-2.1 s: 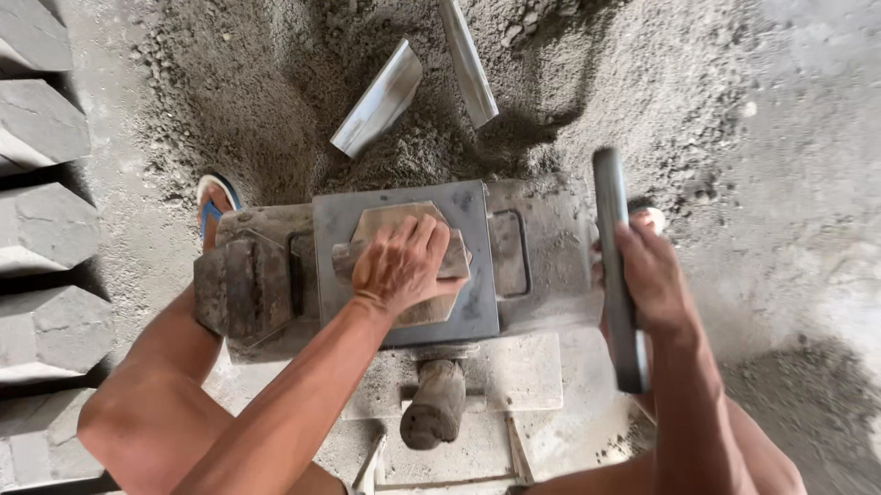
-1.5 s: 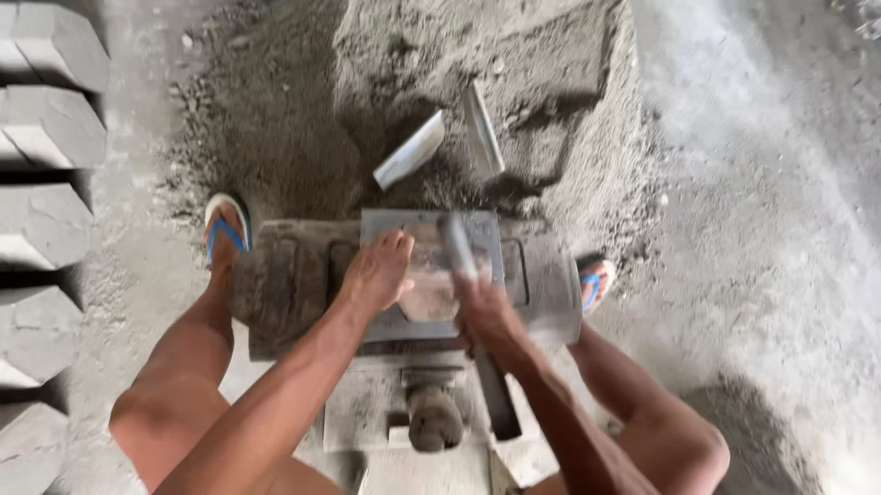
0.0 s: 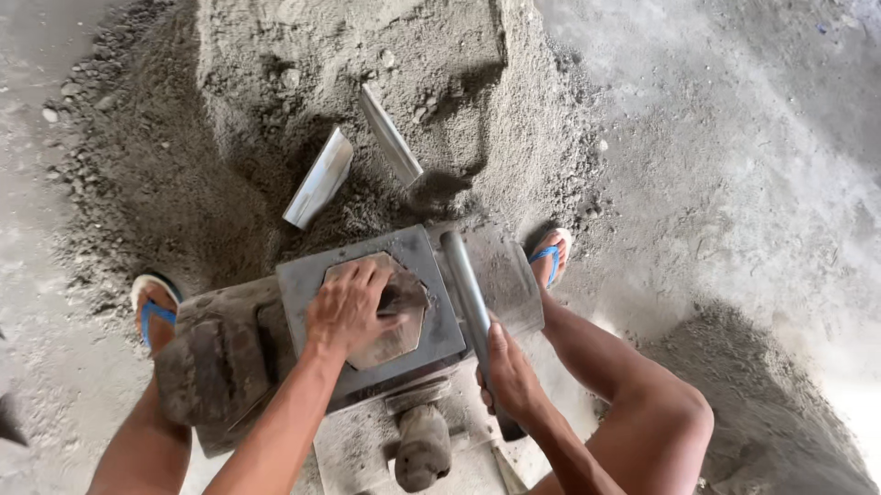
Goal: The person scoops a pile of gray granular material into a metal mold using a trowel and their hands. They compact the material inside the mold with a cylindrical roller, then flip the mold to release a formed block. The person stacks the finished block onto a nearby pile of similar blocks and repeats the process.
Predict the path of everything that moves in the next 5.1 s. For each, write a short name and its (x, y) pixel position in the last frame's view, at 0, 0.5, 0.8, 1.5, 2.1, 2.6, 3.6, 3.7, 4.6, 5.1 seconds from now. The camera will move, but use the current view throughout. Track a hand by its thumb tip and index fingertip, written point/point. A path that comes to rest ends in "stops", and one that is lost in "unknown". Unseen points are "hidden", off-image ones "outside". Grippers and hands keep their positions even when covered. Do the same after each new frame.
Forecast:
metal pipe: (480, 334) (468, 318) (460, 321) stops
light wooden hexagonal tamper: (374, 309) (369, 325) (378, 319) outside outside stops
flat rectangular metal trowel: hidden hidden hidden hidden hidden hidden (726, 449) (719, 449) outside outside
left hand: (411, 328)/(386, 277) (404, 326)/(386, 282) (398, 330)/(383, 288) outside (85, 425)/(34, 400) (350, 269)/(314, 243) outside/(827, 467) outside/(824, 467) outside outside
right hand: (495, 335)/(480, 321) (474, 313)/(487, 299) (438, 304)/(439, 282) outside (170, 453)/(155, 423) (376, 306)/(362, 269) (707, 477)/(710, 472) (707, 484)/(706, 477) outside outside

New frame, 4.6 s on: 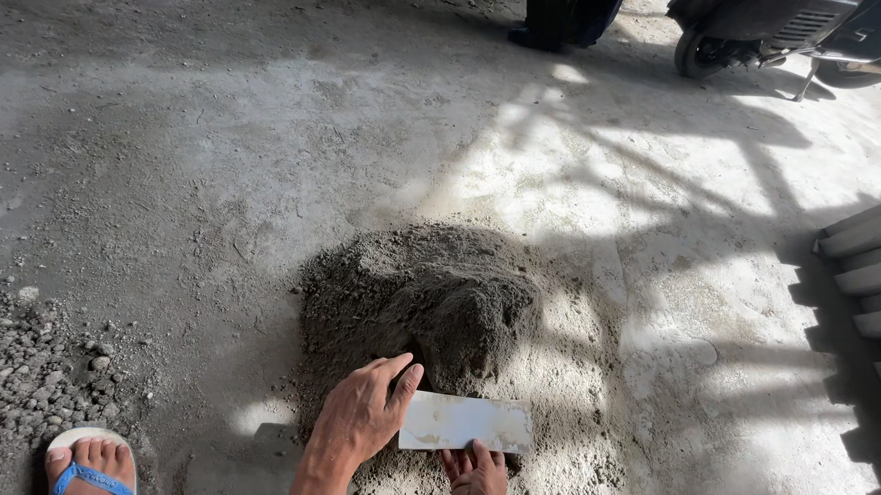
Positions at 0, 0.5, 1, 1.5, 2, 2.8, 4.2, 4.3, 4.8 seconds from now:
flat rectangular metal trowel: (465, 424) (464, 441) (456, 429) (458, 394) outside outside outside outside outside
left hand: (420, 374)/(411, 359) (440, 383)/(435, 363) (414, 369)/(414, 359) (320, 384)/(331, 362) outside unknown
right hand: (477, 440)/(482, 446) (462, 462)/(466, 467) (457, 430)/(463, 439) (452, 421)/(476, 419) outside outside outside outside (407, 481)/(430, 465)

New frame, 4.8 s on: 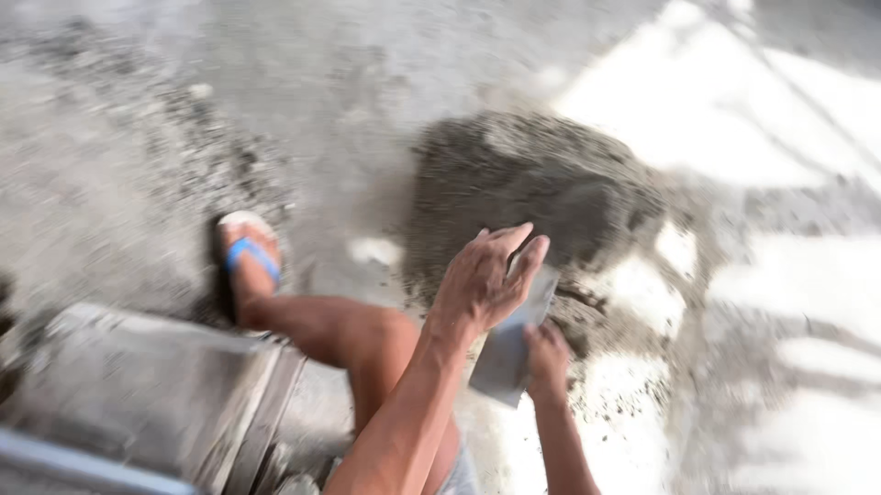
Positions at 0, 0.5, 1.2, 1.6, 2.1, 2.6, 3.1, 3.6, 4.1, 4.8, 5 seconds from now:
flat rectangular metal trowel: (512, 337) (542, 328) outside outside outside outside (35, 397) (486, 248) (504, 273) stops
left hand: (538, 240)/(522, 223) (524, 215)/(510, 211) outside outside outside outside outside (433, 225)/(441, 221) (228, 301)/(245, 292) outside outside
right hand: (525, 313)/(540, 309) (552, 316)/(560, 313) outside/(64, 494) outside outside outside (6, 429)/(26, 356) (496, 233)/(500, 205) (297, 249)/(310, 251) outside outside

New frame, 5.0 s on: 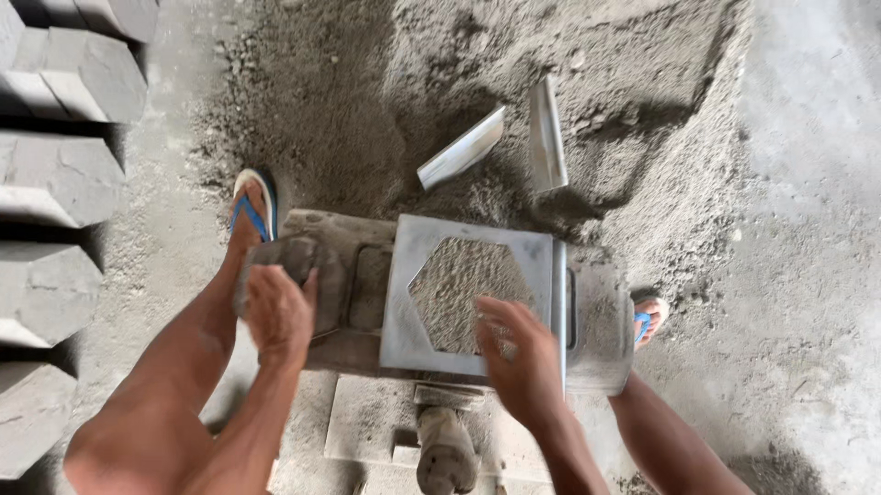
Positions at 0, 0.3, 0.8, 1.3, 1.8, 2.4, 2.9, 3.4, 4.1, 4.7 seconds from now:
metal pipe: (560, 327) (563, 338) (556, 339) (556, 342) (599, 299) (498, 351) (500, 348) (512, 325) (503, 336) (487, 352)
dark hexagonal press plate with handle: (290, 289) (316, 292) (477, 302) (472, 296) (469, 299) (481, 292) stops
left hand: (313, 272)/(278, 278) (336, 283)/(302, 269) (513, 323)/(494, 286) (502, 322)/(501, 271) (509, 323)/(499, 252) (462, 360)/(440, 262) (473, 363)/(448, 263) stops
right hand: (484, 328)/(479, 303) (587, 351)/(587, 351) (584, 350)/(577, 345) (586, 362)/(582, 352) (603, 298)/(600, 284) (493, 306)/(486, 343) (494, 316)/(483, 356) (502, 319)/(492, 356) (491, 305)/(482, 352) (482, 326)/(472, 365)

